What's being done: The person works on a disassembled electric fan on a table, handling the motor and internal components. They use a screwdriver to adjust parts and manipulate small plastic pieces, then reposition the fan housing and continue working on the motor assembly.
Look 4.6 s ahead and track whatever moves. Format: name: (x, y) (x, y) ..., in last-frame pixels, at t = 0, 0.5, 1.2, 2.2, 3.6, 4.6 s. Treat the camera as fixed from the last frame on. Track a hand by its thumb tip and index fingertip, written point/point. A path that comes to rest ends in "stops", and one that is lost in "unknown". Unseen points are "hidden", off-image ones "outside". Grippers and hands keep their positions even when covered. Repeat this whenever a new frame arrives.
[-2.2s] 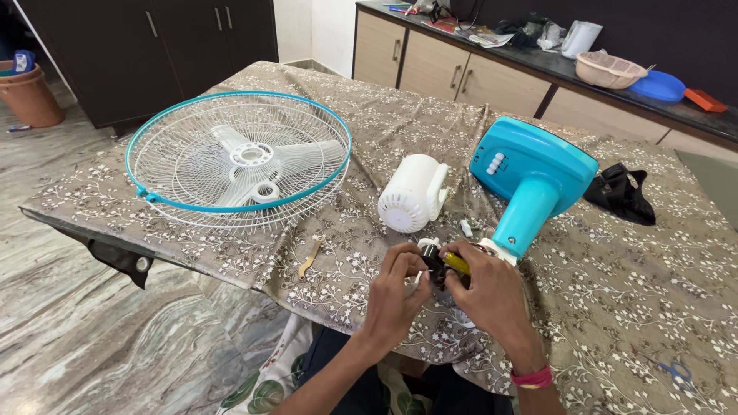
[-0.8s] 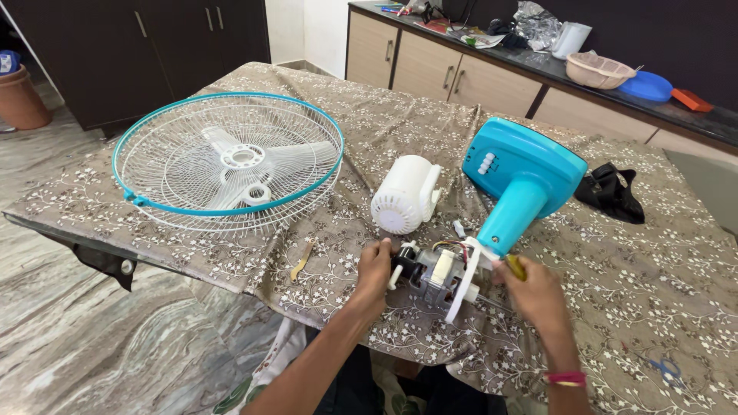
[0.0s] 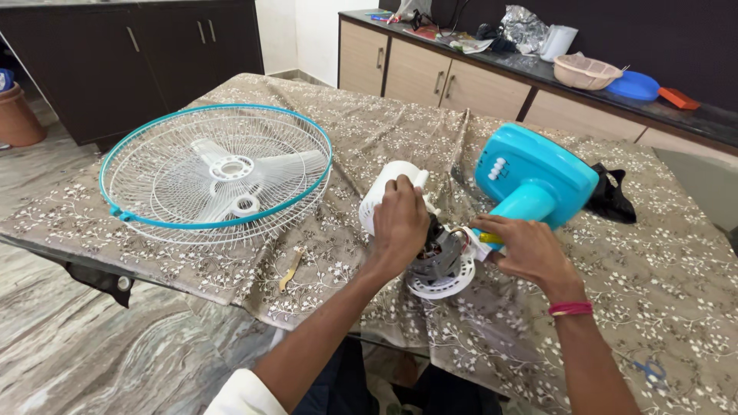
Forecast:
turquoise fan stand with attached motor: (521, 207) (553, 219) (592, 259) (580, 290) (570, 292) (572, 293)
yellow-handled screwdriver: (490, 237) (511, 214) (506, 237) (499, 275) (499, 266) (495, 277)
flat brass-coloured link strip: (291, 269) (291, 269) (291, 269) (291, 269) hidden (441, 250)
left hand: (418, 190)/(409, 193) (454, 106)/(447, 97) (432, 180)/(434, 185) (417, 242)/(413, 245) (302, 262)/(293, 263) (436, 250)/(430, 251)
right hand: (494, 259)/(471, 223) (495, 239)/(492, 206) (498, 265)/(502, 220) (487, 296)/(488, 259) (480, 269)/(493, 258) (472, 288)/(478, 253)

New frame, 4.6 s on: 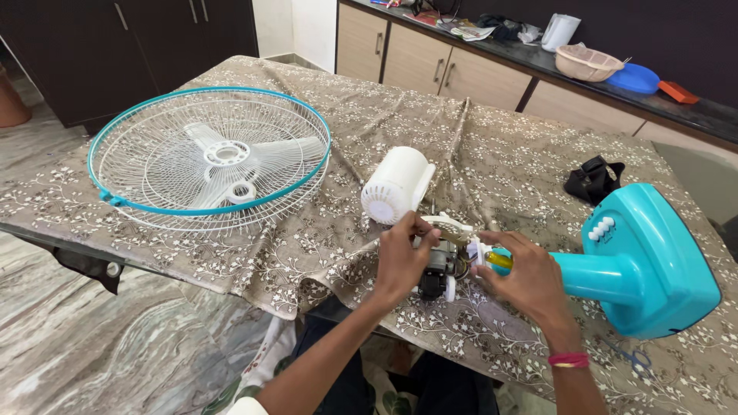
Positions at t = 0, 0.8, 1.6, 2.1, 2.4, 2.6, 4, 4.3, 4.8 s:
yellow-handled screwdriver: (497, 259) (498, 271) (493, 289) (494, 288) (491, 285) stops
flat brass-coloured link strip: (444, 232) (464, 269) (465, 271) (467, 271) (466, 271) (465, 267) stops
left hand: (437, 232)/(431, 233) (467, 289)/(457, 280) (457, 290)/(453, 280) (465, 291)/(458, 281) (460, 298)/(456, 280) (458, 299)/(452, 278) (458, 289)/(455, 272) stops
right hand: (473, 270)/(480, 235) (468, 264)/(460, 249) (473, 280)/(465, 278) (474, 273)/(462, 272) (474, 272)/(460, 271) (472, 275)/(461, 276) (465, 273)/(456, 266) (467, 273)/(460, 274) (468, 275)/(462, 277)

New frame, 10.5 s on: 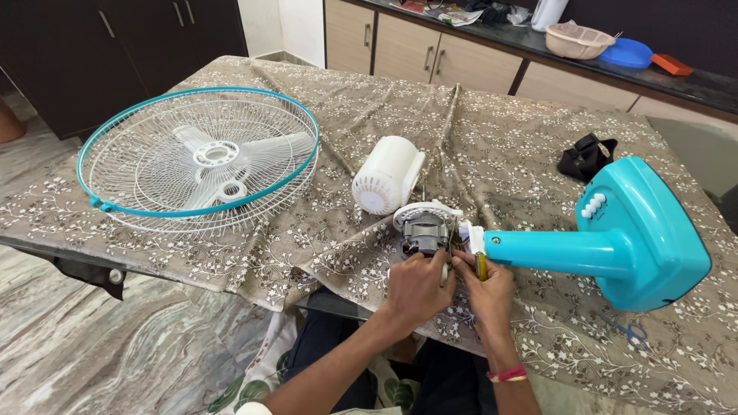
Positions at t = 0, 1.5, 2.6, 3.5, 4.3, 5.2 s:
yellow-handled screwdriver: (481, 266) (503, 262) (460, 200) (457, 200) (465, 214) (455, 217)
flat brass-coloured link strip: (451, 248) (485, 245) (440, 208) (439, 208) (436, 217) hidden
left hand: (452, 272)/(442, 262) (432, 259)/(433, 233) (426, 249)/(425, 221) (434, 233)/(421, 215) (434, 233)/(422, 211) (433, 231)/(419, 205)
right hand: (455, 259)/(457, 251) (480, 252)/(476, 249) (441, 222)/(439, 216) (439, 225)/(436, 212) (441, 221)/(437, 211) (440, 226)/(438, 199)

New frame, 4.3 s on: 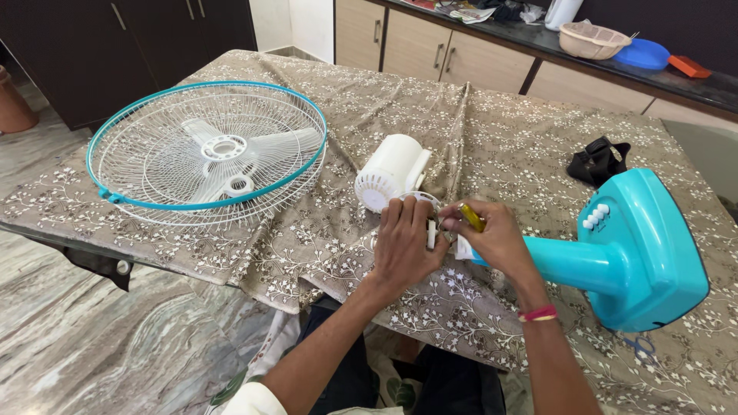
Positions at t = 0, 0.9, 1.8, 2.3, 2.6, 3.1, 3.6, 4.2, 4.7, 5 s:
yellow-handled screwdriver: (472, 217) (461, 220) (477, 209) (446, 190) (443, 187) (446, 188) (436, 203) (479, 213) (465, 224) (464, 223)
left hand: (440, 235)/(428, 213) (439, 233)/(425, 207) (439, 235)/(424, 201) (436, 234)/(423, 175) (434, 235)/(425, 174) (434, 236)/(426, 173) (435, 232)/(416, 169) (440, 238)/(434, 221) (443, 247)/(436, 234) (440, 264)/(435, 255)
right hand: (447, 223)/(443, 213) (446, 228)/(445, 200) (447, 213)/(446, 202) (418, 205)/(416, 193) (422, 198)/(432, 202) (421, 205)/(427, 203) (420, 207)/(413, 187) (460, 214)/(458, 206) (459, 224)/(459, 214) (457, 226)/(461, 216)

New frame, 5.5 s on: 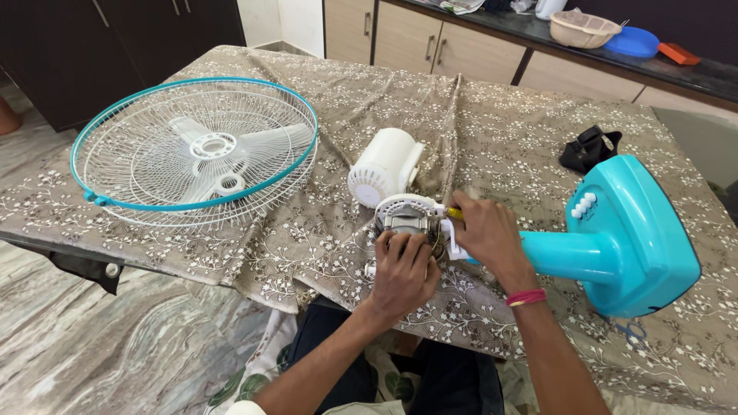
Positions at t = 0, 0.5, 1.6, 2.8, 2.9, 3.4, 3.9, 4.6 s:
turquoise fan stand with attached motor: (553, 254) (551, 253) (550, 253) (552, 255) (551, 254) (552, 252) (554, 249) (545, 241)
yellow-handled screwdriver: (454, 213) (454, 216) (454, 217) (454, 219) (454, 218) (455, 217) (459, 209) (442, 232)
left hand: (433, 260)/(428, 251) (436, 277)/(440, 251) (429, 281)/(431, 265) (420, 291)/(431, 265) (420, 291)/(431, 264) (419, 291)/(424, 261) (434, 269)/(420, 238) (431, 234)/(425, 197)
right hand: (452, 216)/(456, 208) (452, 218)/(455, 209) (452, 221)/(455, 210) (452, 222)/(456, 211) (453, 223)/(457, 211) (455, 222)/(458, 210) (455, 211)/(460, 201) (436, 235)/(431, 211)

